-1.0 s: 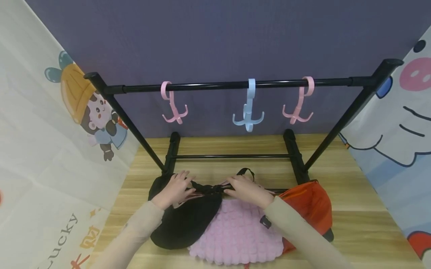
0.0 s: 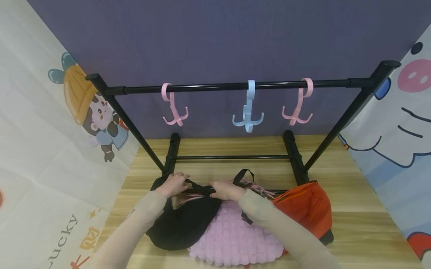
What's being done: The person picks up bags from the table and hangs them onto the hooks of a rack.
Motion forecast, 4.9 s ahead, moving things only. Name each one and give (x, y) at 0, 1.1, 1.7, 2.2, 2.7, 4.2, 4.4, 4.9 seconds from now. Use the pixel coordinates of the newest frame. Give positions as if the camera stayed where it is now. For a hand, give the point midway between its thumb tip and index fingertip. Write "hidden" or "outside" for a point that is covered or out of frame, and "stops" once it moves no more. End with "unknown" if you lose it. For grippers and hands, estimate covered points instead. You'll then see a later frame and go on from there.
black shoulder bag: (182, 223) (181, 223) (181, 224) (180, 225) (179, 225) (188, 193) (188, 191) (190, 174)
left hand: (189, 183) (179, 188) (178, 187) (181, 187) (178, 177) (170, 154) (169, 151) (167, 133)
right hand: (210, 192) (212, 192) (211, 183) (209, 180) (206, 178) (179, 162) (181, 155) (183, 134)

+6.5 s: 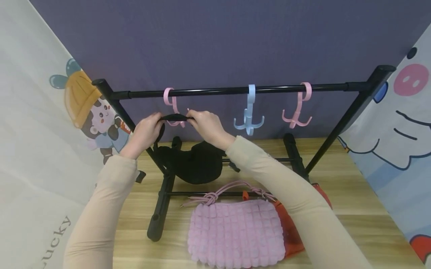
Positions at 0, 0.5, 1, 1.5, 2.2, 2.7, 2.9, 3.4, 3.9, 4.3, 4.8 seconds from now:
left hand: (164, 120) (168, 123) (169, 126) (169, 129) (166, 128) (167, 136) (176, 144) (197, 160) (214, 173) (221, 182) (223, 191)
right hand: (188, 118) (190, 121) (190, 124) (189, 126) (192, 124) (201, 129) (206, 134) (222, 148) (238, 161) (247, 170) (251, 182)

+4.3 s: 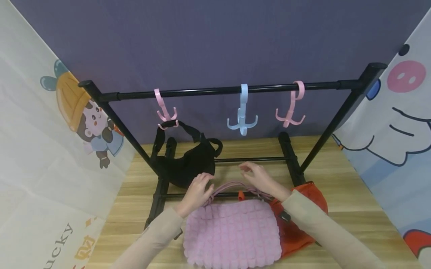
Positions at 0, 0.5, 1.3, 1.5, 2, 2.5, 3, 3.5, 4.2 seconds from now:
left hand: (216, 183) (218, 192) (219, 195) (219, 195) (218, 195) (217, 199) (214, 195) (212, 191) (210, 188)
right hand: (242, 170) (246, 182) (249, 192) (251, 191) (251, 189) (251, 192) (247, 191) stops

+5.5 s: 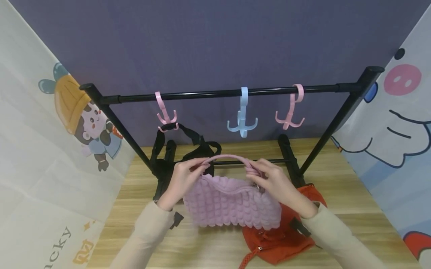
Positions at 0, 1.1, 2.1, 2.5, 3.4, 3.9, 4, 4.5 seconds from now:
pink quilted handbag: (232, 203) (234, 180) (236, 176) (238, 176) (238, 179) stops
left hand: (209, 164) (215, 126) (222, 119) (224, 121) (221, 129) (220, 133) (219, 133) (217, 135)
right hand: (250, 171) (256, 143) (259, 140) (259, 140) (258, 139) (257, 140) (256, 140) (253, 141)

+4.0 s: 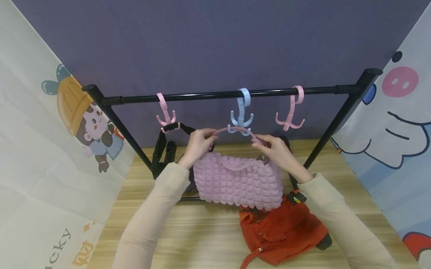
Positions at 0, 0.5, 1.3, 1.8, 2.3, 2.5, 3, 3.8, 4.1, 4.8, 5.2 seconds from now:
left hand: (220, 134) (217, 136) (214, 136) (214, 139) (214, 148) (217, 154) (226, 171) (236, 200) (241, 212) (250, 222) (251, 223)
right hand: (257, 141) (253, 142) (252, 138) (256, 140) (265, 144) (269, 148) (279, 158) (292, 179) (294, 186) (293, 199) (292, 201)

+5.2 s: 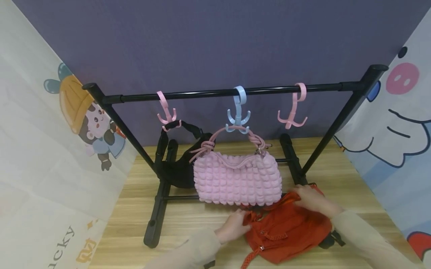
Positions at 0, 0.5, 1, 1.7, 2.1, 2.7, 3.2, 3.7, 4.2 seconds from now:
orange waist bag: (288, 226) (287, 230) (287, 233) (288, 235) (287, 235) (284, 236) (282, 236) (276, 230) (267, 220)
left hand: (253, 222) (250, 223) (252, 228) (260, 221) (262, 214) (267, 219) (266, 216) (266, 211) (264, 202)
right hand: (294, 200) (296, 205) (295, 204) (294, 202) (289, 199) (284, 197) (284, 192) (289, 191) (291, 193)

